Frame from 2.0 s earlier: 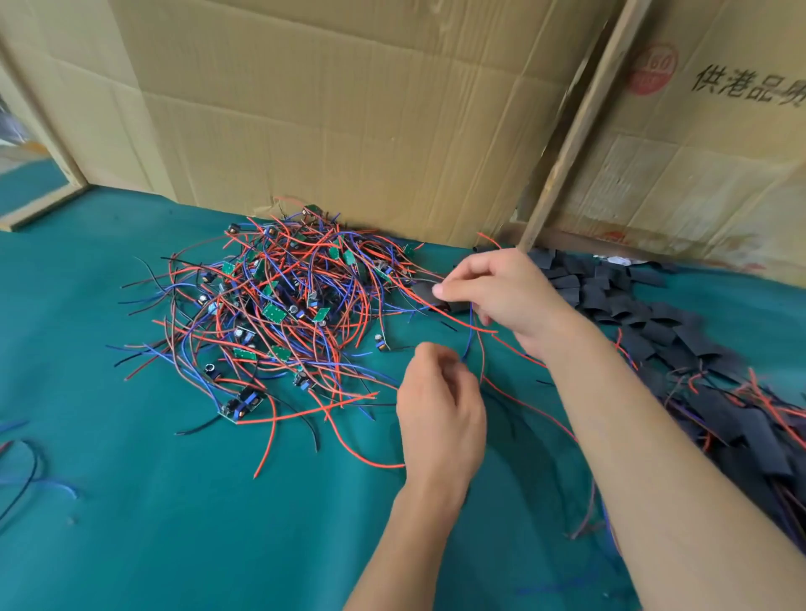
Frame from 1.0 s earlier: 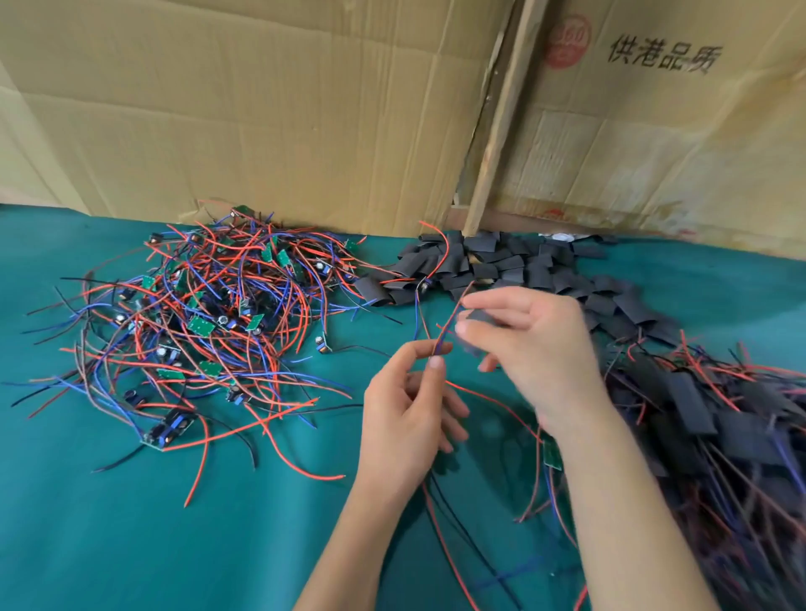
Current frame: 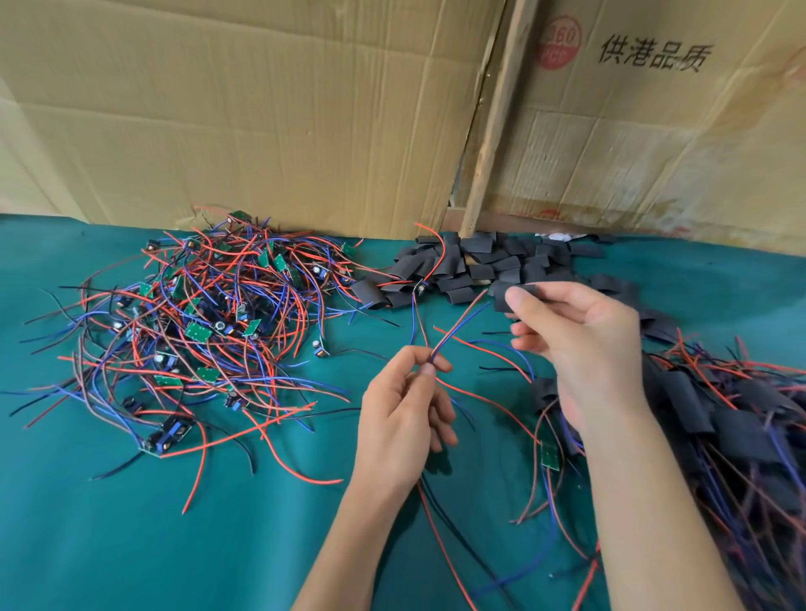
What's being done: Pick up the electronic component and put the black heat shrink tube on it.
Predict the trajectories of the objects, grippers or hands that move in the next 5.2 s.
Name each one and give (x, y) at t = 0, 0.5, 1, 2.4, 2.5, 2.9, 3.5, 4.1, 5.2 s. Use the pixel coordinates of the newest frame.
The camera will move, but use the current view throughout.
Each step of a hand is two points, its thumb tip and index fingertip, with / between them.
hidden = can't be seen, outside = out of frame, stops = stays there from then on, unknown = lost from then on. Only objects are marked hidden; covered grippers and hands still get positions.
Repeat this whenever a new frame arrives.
small circuit board with wires: (422, 384) (428, 386) (435, 386) (440, 365) (445, 368) (454, 373) (433, 347) (512, 396) (512, 396)
black heat shrink tube: (510, 296) (511, 301) (480, 346) (451, 350) (453, 353) (457, 366) (436, 340) (512, 396) (512, 396)
small circuit board with wires: (320, 348) (320, 348) (320, 348) (320, 348) (320, 348) (320, 348) (320, 348) (320, 348) (424, 361)
left hand: (424, 368)/(447, 376) (430, 375)/(455, 386) (438, 374)/(460, 377) (438, 378)/(440, 381) (439, 379)/(445, 382) (446, 380)/(445, 395) (428, 356)/(428, 392) (416, 373)/(423, 378) (403, 344)/(433, 368)
right hand: (511, 296)/(520, 294) (519, 295)/(520, 294) (471, 351)/(477, 338) (452, 322)/(454, 331) (449, 322)/(455, 332) (440, 332)/(451, 345) (422, 334)/(430, 338) (540, 311)/(569, 318) (431, 357)/(420, 359)

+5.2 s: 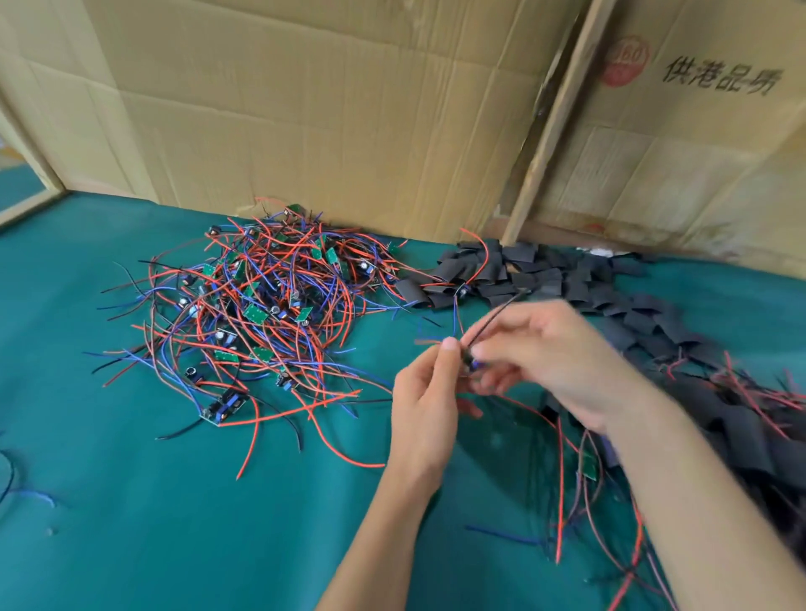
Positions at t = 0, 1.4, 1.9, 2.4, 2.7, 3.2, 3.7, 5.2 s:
small circuit board with wires: (469, 360) (449, 380) (451, 378) (459, 378) (460, 376) (463, 380) (464, 370) hidden
black heat shrink tube: hidden (457, 350) (484, 329) (568, 274) (572, 286) (526, 307) (473, 355) hidden
left hand: (451, 342)/(479, 368) (439, 368)/(465, 372) (444, 373)/(473, 374) (459, 374)/(487, 372) (463, 373)/(489, 369) (468, 379)/(497, 369) (462, 390)/(464, 338) unknown
right hand: (479, 357)/(471, 357) (468, 361)/(446, 323) (471, 349)/(491, 318) (551, 270)/(585, 273) (556, 277)/(585, 284) (518, 300)/(542, 307) (462, 361)/(475, 345) (290, 324)/(303, 304)

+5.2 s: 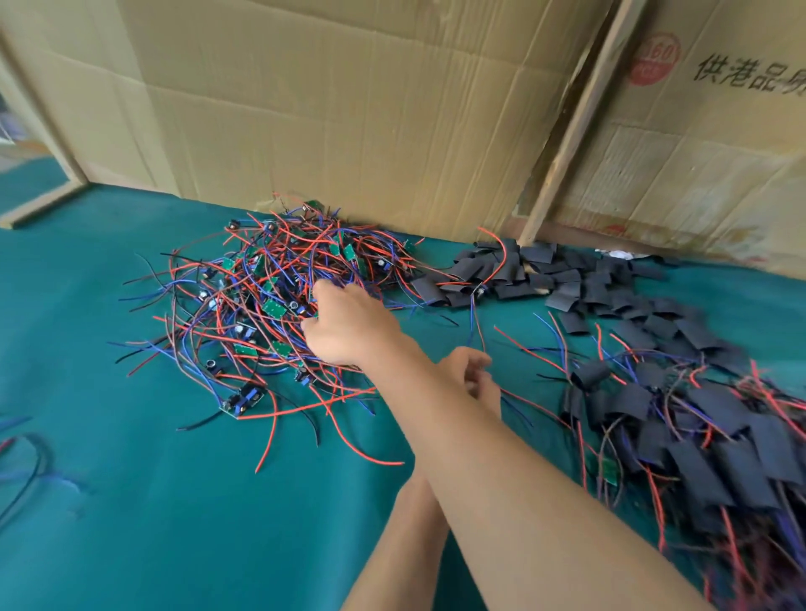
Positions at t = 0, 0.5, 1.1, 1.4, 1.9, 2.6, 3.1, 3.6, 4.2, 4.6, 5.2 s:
small circuit board with wires: hidden (382, 281) (488, 374) (465, 378) (460, 374) (461, 377) (456, 375) (478, 366) (477, 365) (493, 366) hidden
black heat shrink tube: hidden hidden hidden hidden hidden (577, 290) (572, 292) (489, 336) (483, 354) (494, 362) hidden
right hand: (308, 319)/(321, 300) (374, 269)/(382, 272) (500, 371)/(489, 373) (568, 311)/(564, 296) (582, 283)/(585, 281) (590, 284)/(600, 276) (587, 275)/(602, 268) (499, 326)/(533, 300) (484, 343)/(527, 276) (483, 347)/(511, 294) (692, 363)/(722, 362)

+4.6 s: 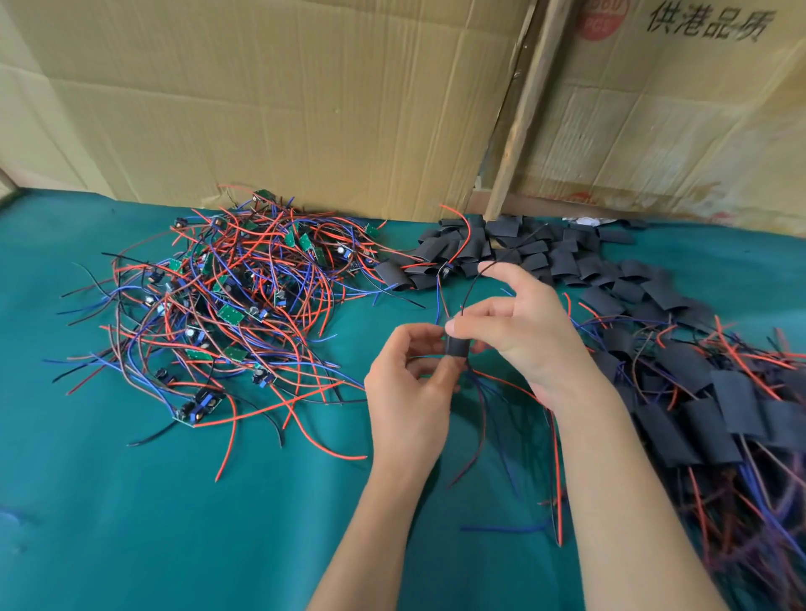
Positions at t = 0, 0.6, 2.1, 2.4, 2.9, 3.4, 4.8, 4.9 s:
small circuit board with wires: (446, 268) (446, 268) (423, 356) (424, 360) (439, 361) (452, 375) (426, 366) (425, 357)
black heat shrink tube: hidden hidden hidden hidden (508, 245) (529, 246) (444, 325) (459, 319)
left hand: (449, 360)/(444, 342) (450, 348)/(454, 345) (424, 346)/(441, 363) (436, 327)/(438, 362) (452, 343)/(465, 324) (469, 360)/(485, 338) (436, 368)/(412, 303) (430, 362)/(409, 304)
right hand: (445, 327)/(472, 270) (649, 325)/(681, 321) (510, 286)/(520, 274) (508, 294)/(512, 289) (488, 259)/(501, 236) (520, 233)/(541, 237) (429, 326)/(445, 308) (443, 322)/(458, 305)

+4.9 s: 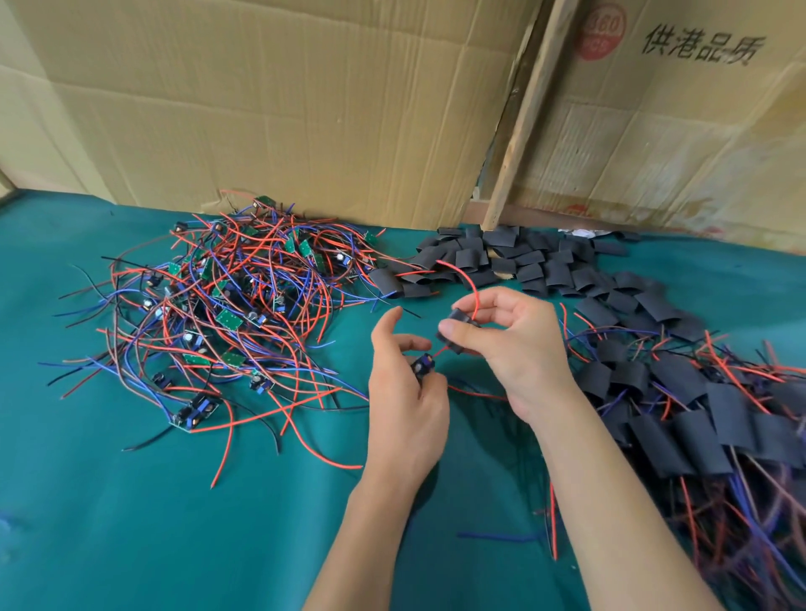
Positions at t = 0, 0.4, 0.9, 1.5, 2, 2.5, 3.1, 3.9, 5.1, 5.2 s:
small circuit board with wires: (423, 365) (440, 343) (442, 345) (609, 346) hidden hidden hidden hidden hidden hidden
black heat shrink tube: (457, 328) (456, 323) (447, 333) (609, 341) hidden hidden hidden hidden hidden hidden
small circuit board with wires: (259, 383) (259, 383) (259, 383) (259, 383) (259, 383) (289, 363) (429, 354) (430, 343) (422, 369) (421, 369)
black heat shrink tube: hidden hidden hidden hidden hidden hidden (458, 260) (458, 260) (473, 248) (482, 260)
left hand: (428, 370)/(408, 312) (438, 360)/(436, 354) (430, 357)/(434, 355) (443, 362)/(448, 358) unknown
right hand: (441, 330)/(456, 314) (442, 318)/(455, 315) (433, 326)/(442, 324) (584, 344)/(599, 321) (313, 400)/(316, 369) (366, 357)/(363, 354) (474, 305)/(472, 311) (432, 335)/(425, 344) (466, 262)/(478, 234) (475, 280)/(477, 252)

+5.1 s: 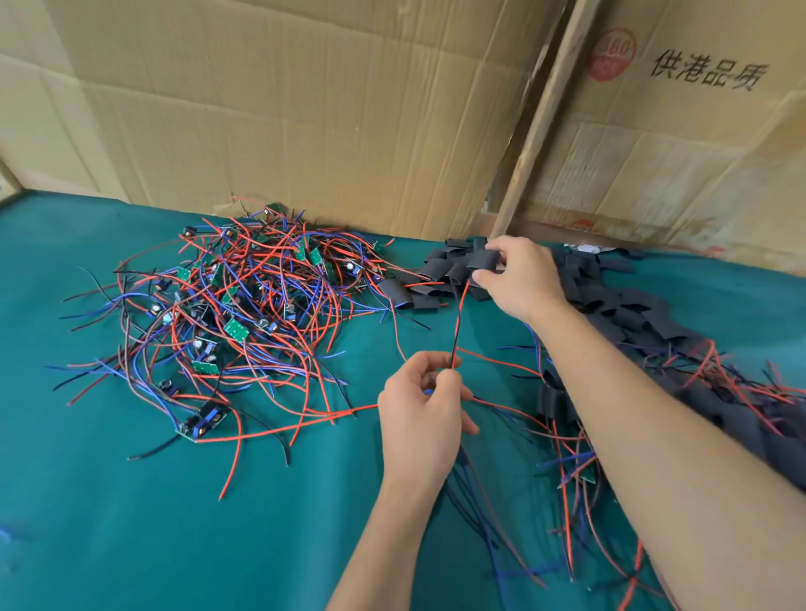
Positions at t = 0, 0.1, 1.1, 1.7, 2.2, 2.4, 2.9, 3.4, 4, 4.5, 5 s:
small circuit board with wires: (435, 382) (433, 381) (432, 379) (433, 382) (439, 390) (448, 394) (458, 399) (459, 380) (483, 372) (503, 358) hidden
black heat shrink tube: (484, 261) (494, 273) (457, 363) (451, 364) (533, 302) (578, 300) (556, 296) (472, 362) (489, 358) (505, 353) hidden
left hand: (443, 382)/(463, 368) (445, 380)/(461, 358) (439, 376)/(467, 367) (447, 381)/(467, 378) (450, 374)/(480, 365) (458, 383)/(489, 373) (469, 387)/(497, 384) (466, 377)/(464, 358) (476, 381)/(477, 374) (469, 370)/(471, 379) (457, 377)/(462, 386)
right hand: (475, 274)/(488, 247) (486, 293)/(488, 266) (455, 359)/(462, 374) (446, 384)/(451, 360) (524, 292)/(538, 285) (580, 293)/(589, 305) (561, 285)/(570, 292) (462, 349)/(475, 323) (480, 339)/(488, 333) (501, 343)/(502, 332) (593, 260)/(575, 253)

